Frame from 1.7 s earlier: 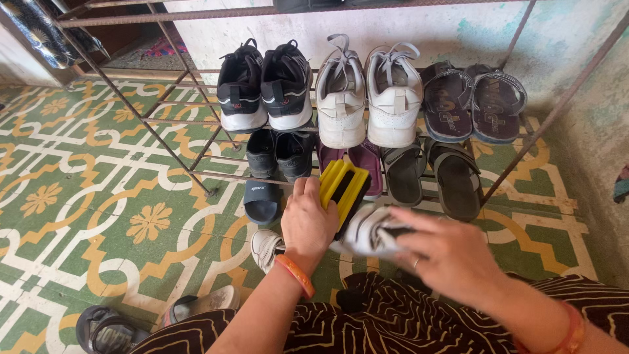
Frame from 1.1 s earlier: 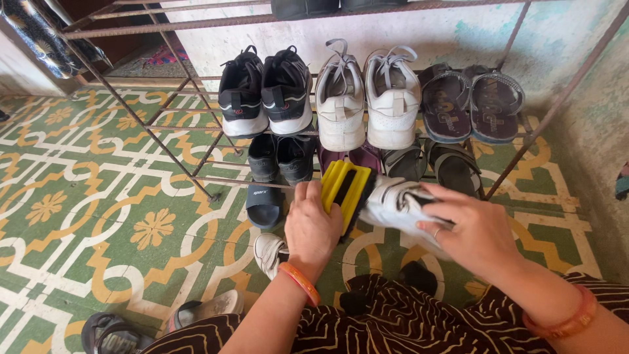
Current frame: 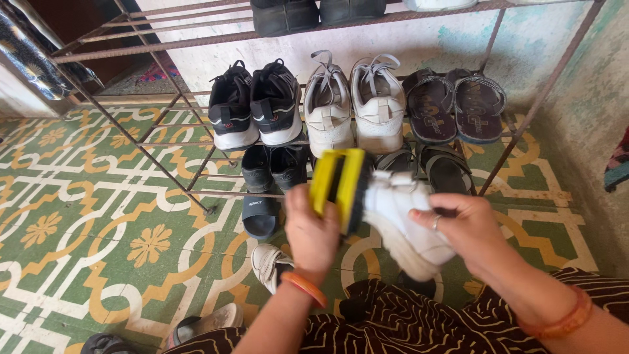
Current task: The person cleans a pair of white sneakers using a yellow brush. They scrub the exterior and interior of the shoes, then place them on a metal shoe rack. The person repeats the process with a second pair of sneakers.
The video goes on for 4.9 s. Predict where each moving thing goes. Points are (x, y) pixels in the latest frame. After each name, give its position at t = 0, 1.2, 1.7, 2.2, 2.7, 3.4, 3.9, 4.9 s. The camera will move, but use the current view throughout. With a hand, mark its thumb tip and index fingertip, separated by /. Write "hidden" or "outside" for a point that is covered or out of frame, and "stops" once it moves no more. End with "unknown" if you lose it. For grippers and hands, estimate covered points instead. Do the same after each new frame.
yellow scrub brush: (340, 187) (339, 198) (375, 212) (390, 182) (375, 227) (377, 243) (379, 245) (406, 232)
white velcro sneaker: (408, 221) (379, 243) (387, 277) (378, 252) (332, 216) (334, 217) (344, 223) (346, 245)
left hand: (324, 202)/(311, 191) (329, 201)/(330, 184) (352, 219)/(345, 197) (370, 237)/(346, 204) (308, 208)/(311, 190) (304, 206)/(327, 196) (312, 211)/(328, 191) (346, 224)/(341, 193)
right hand: (416, 218)/(414, 206) (401, 230)/(409, 189) (386, 251)/(401, 186) (406, 212)/(422, 208) (373, 271)/(382, 211) (379, 295)/(381, 226) (387, 287)/(393, 210) (410, 260)/(410, 197)

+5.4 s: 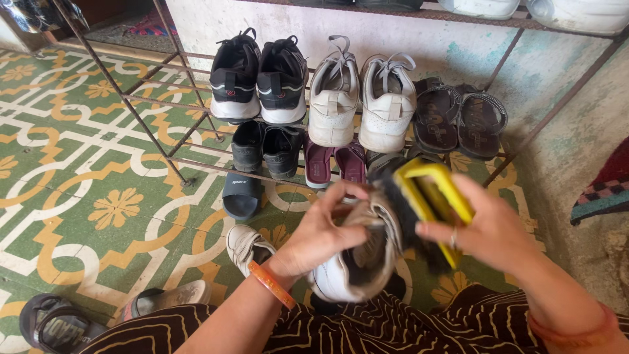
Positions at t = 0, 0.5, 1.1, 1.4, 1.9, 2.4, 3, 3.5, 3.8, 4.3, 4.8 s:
yellow scrub brush: (425, 210) (434, 200) (445, 198) (441, 196) (433, 211) (448, 198) (434, 213) (423, 215) (412, 206) (400, 201) (389, 211)
white velcro sneaker: (358, 248) (383, 273) (380, 259) (374, 253) (362, 238) (384, 260) (387, 250) (378, 251) (376, 254) (386, 257) (399, 281)
left hand: (361, 239)/(362, 204) (385, 266)/(394, 229) (373, 244)/(375, 211) (368, 239)/(370, 208) (360, 214)/(356, 191) (381, 246)/(382, 211) (388, 272)/(378, 213) (378, 252)/(364, 200) (381, 241)/(344, 167) (395, 263)/(364, 195) (397, 220)/(359, 166)
right hand: (417, 230)/(432, 187) (417, 217)/(449, 166) (441, 205)/(454, 178) (443, 203)/(449, 171) (425, 225)/(427, 185) (441, 208)/(455, 182) (421, 231)/(444, 207) (414, 230)/(423, 191) (398, 244)/(429, 166) (410, 247)/(408, 197) (419, 250)/(404, 206)

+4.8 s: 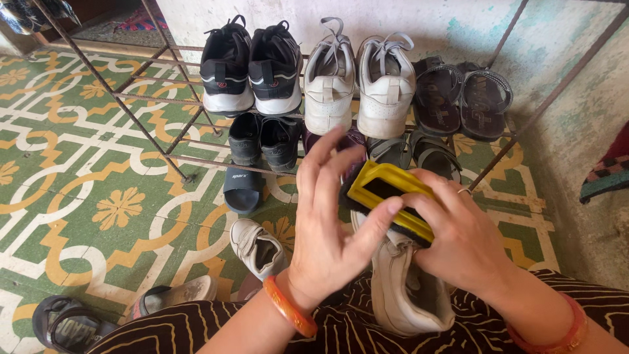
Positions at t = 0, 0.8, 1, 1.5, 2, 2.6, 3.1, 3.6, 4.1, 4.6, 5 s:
yellow scrub brush: (391, 202) (380, 180) (386, 183) (373, 190) (416, 213) (368, 187) (388, 198) (351, 178) (367, 188) (355, 176) (352, 176)
white velcro sneaker: (405, 273) (419, 249) (422, 252) (421, 247) (447, 221) (424, 237) (438, 242) (414, 242) (417, 257) (405, 254) (401, 257)
left hand: (398, 212)/(355, 158) (388, 207)/(355, 150) (390, 210)/(359, 154) (390, 215)/(348, 177) (422, 243)/(389, 197) (395, 215)/(349, 183) (402, 228)/(360, 194) (376, 199)/(332, 180) (372, 208)/(340, 181) (359, 206)/(336, 171) (351, 209)/(332, 178)
right hand: (424, 240)/(406, 196) (414, 217)/(435, 181) (422, 219)/(431, 188) (429, 199)/(429, 194) (463, 186)/(457, 163) (470, 204)/(442, 183) (454, 200)/(431, 183) (440, 214)/(413, 199) (424, 223)/(395, 219) (403, 231)/(388, 228) (397, 236)/(384, 234)

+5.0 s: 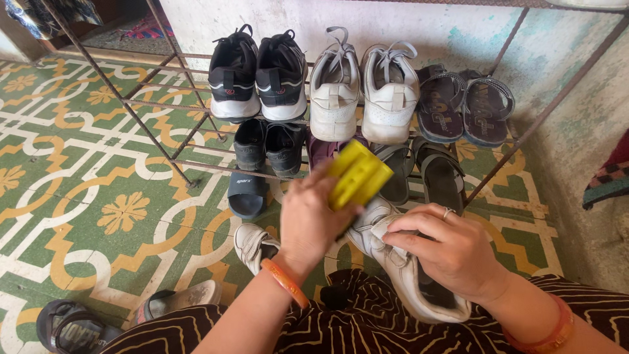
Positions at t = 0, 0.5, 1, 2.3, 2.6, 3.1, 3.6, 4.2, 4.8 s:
yellow scrub brush: (357, 180) (374, 201) (353, 199) (383, 211) (379, 211) (384, 216) (388, 213) (380, 211) (377, 203)
white velcro sneaker: (406, 261) (400, 278) (389, 282) (414, 261) (404, 275) (396, 290) (397, 298) (399, 295) (401, 283)
left hand: (355, 212)/(337, 181) (363, 219)/(351, 194) (353, 206)/(340, 184) (360, 210)/(354, 190) (360, 221)/(354, 196) (366, 221)/(362, 194) (373, 229)/(373, 204) (371, 230)/(363, 205) (370, 225)/(358, 200)
right hand: (401, 240)/(389, 237) (390, 261)/(377, 253) (381, 273)/(370, 265) (395, 238)/(418, 218) (400, 232)/(416, 217) (386, 250)/(402, 246) (387, 276)/(396, 278) (385, 272)/(395, 274) (393, 245)/(407, 249)

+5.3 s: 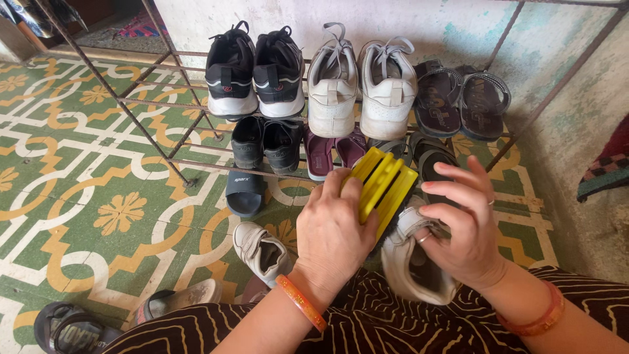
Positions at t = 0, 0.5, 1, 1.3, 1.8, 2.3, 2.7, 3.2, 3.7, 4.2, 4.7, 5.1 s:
yellow scrub brush: (380, 192) (397, 198) (395, 198) (411, 214) (400, 214) (413, 213) (419, 189) (419, 199) (419, 219) (419, 217) (422, 215) (437, 197)
white velcro sneaker: (415, 251) (432, 206) (433, 206) (433, 203) (396, 275) (394, 257) (381, 229) (379, 222) (380, 228) (392, 248) (393, 256) (404, 260)
left hand: (373, 213)/(357, 184) (390, 216)/(368, 187) (391, 220)/(368, 192) (404, 232)/(383, 209) (397, 225)/(383, 187) (393, 247)/(374, 172) (355, 211)/(368, 178) (352, 211)/(371, 182) (362, 220)/(367, 184) (370, 228)/(377, 208) (374, 229)/(376, 213) (384, 236)/(393, 216)
right hand: (408, 218)/(430, 207) (429, 204)/(440, 203) (438, 192)/(454, 188) (435, 193)/(450, 181) (404, 234)/(400, 217) (406, 237)/(427, 178) (408, 201)/(434, 164) (392, 225)/(420, 181) (399, 213)/(419, 189) (405, 214)/(419, 192) (407, 206)/(424, 183) (421, 195)/(441, 174)

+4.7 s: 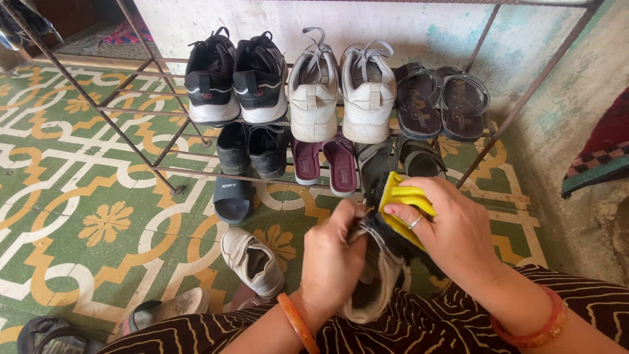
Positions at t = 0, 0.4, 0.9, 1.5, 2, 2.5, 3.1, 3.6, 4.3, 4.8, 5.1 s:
yellow scrub brush: (403, 216) (418, 198) (418, 207) (429, 218) (437, 200) (436, 209) (359, 269) (381, 225) (398, 228) (434, 204) (441, 206)
white velcro sneaker: (375, 258) (386, 262) (384, 261) (385, 256) (380, 250) (364, 232) (329, 204) (339, 222) (355, 233) (382, 222) (378, 239)
left hand: (357, 232)/(358, 215) (366, 238)/(375, 218) (363, 232)/(373, 216) (365, 244)/(379, 221) (358, 238)/(371, 213) (341, 202)/(331, 186) (300, 188)/(289, 183) (313, 195)/(300, 189) (352, 212)/(346, 201) (385, 266)/(391, 248) (400, 287)/(412, 274)
right hand: (387, 208)/(404, 184) (402, 196)/(421, 174) (409, 200)/(421, 176) (410, 210)/(415, 185) (429, 180)/(441, 159) (426, 181)/(429, 165) (369, 265)/(363, 247) (393, 228)/(389, 200) (395, 221)/(395, 206) (426, 195)/(439, 174) (431, 203)/(443, 187)

